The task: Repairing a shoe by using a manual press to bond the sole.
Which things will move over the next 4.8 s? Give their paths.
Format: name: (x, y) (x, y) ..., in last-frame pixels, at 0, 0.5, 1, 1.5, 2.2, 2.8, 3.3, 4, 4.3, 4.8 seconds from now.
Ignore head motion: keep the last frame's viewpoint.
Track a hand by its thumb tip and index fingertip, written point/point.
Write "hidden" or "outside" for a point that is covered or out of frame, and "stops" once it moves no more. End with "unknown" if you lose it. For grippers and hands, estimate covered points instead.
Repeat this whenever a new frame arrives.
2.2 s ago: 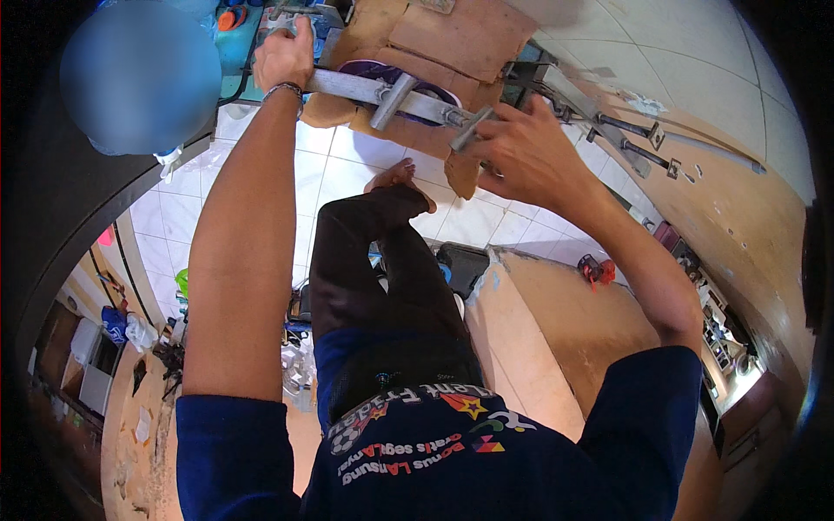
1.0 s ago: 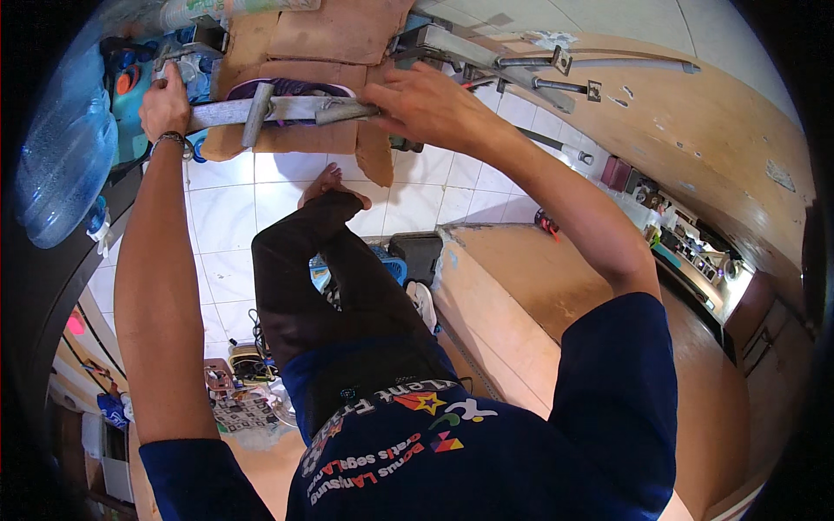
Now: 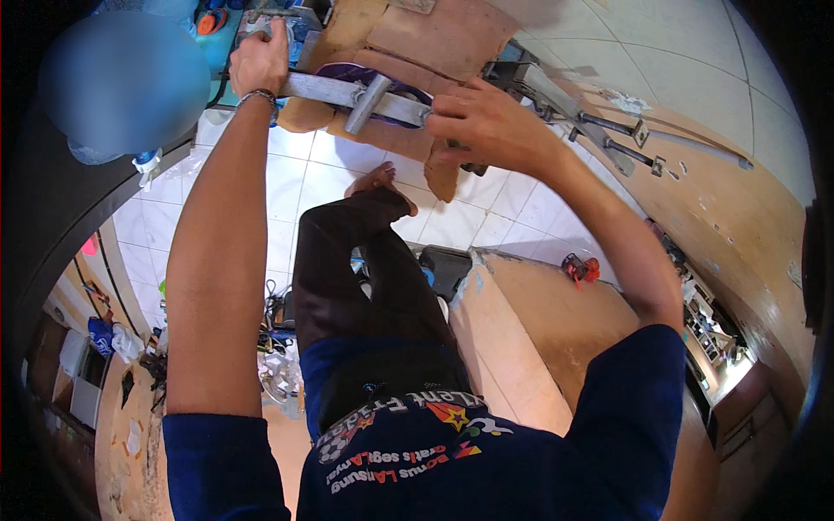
metal T-handle press screw: (447, 120) (452, 121) (444, 133) (445, 127) (438, 132) (439, 135) (445, 124) (447, 134) (464, 132) (433, 123)
right hand: (455, 159)/(450, 141) (437, 115)/(437, 100) (454, 156)/(455, 139) (425, 125)/(433, 108) (461, 164)/(464, 145) (425, 132)/(428, 120) (465, 152)/(478, 133) (433, 118)/(445, 107) (465, 154)/(476, 136) (422, 153)/(419, 137)

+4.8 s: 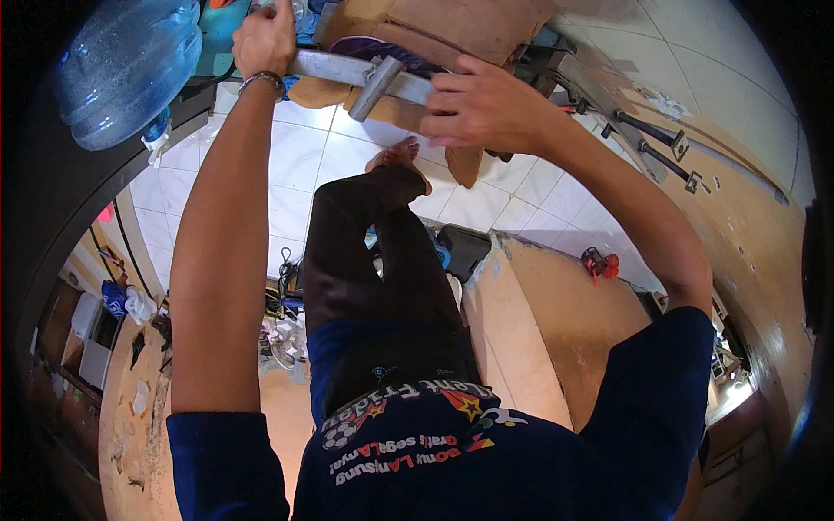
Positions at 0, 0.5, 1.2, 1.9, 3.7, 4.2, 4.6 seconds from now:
metal T-handle press screw: (456, 107) (467, 115) (471, 116) (450, 112) (523, 143) stops
metal T-handle press screw: (375, 89) (375, 89) (375, 89) (375, 89) (444, 103) (450, 98) (454, 120)
left hand: outside/(277, 15) outside/(265, 13) outside/(281, 16) (293, 6)/(283, 31) (387, 66)/(398, 64) (459, 50)/(438, 48) (402, 75)/(425, 91)
right hand: (440, 140)/(437, 123) (474, 90)/(485, 104) (419, 128)/(443, 145) (456, 103)/(446, 104) (259, 272)/(259, 262) (315, 285)/(312, 275) (246, 268)/(243, 258)

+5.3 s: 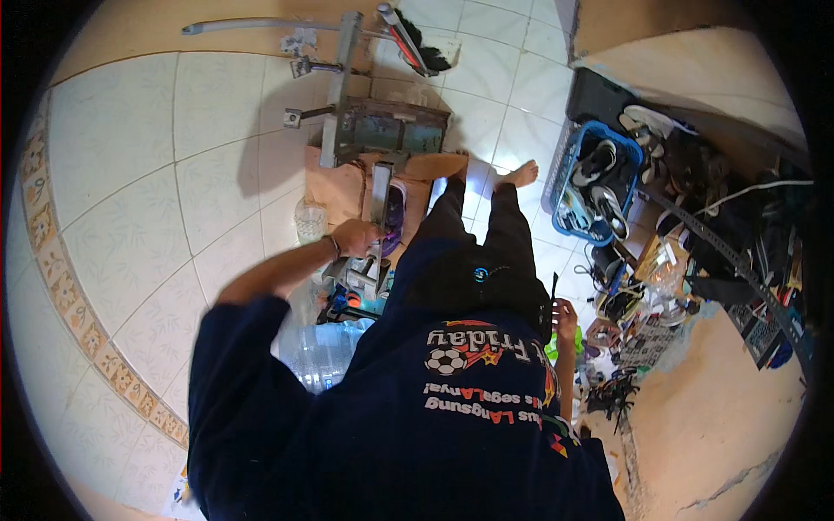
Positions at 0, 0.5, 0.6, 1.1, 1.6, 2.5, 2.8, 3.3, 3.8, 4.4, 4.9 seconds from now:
left hand: (370, 244)/(380, 236) (353, 218)/(362, 219) (362, 214)/(366, 217) (382, 231)/(370, 214) (377, 233)/(379, 227) (368, 242)/(369, 240) (383, 250)/(385, 230) (377, 227)/(376, 225) (361, 223)/(358, 224) (383, 240)/(380, 237) (364, 220)/(361, 221)
right hand: (558, 301)/(554, 298) (536, 299)/(531, 298) (545, 295)/(539, 294) (537, 311)/(532, 309) (548, 307)/(542, 306) (551, 306)/(546, 305) (542, 317)/(538, 315) (562, 291)/(557, 289) (523, 324)/(521, 321) (563, 323)/(559, 321) (526, 324)/(520, 319)

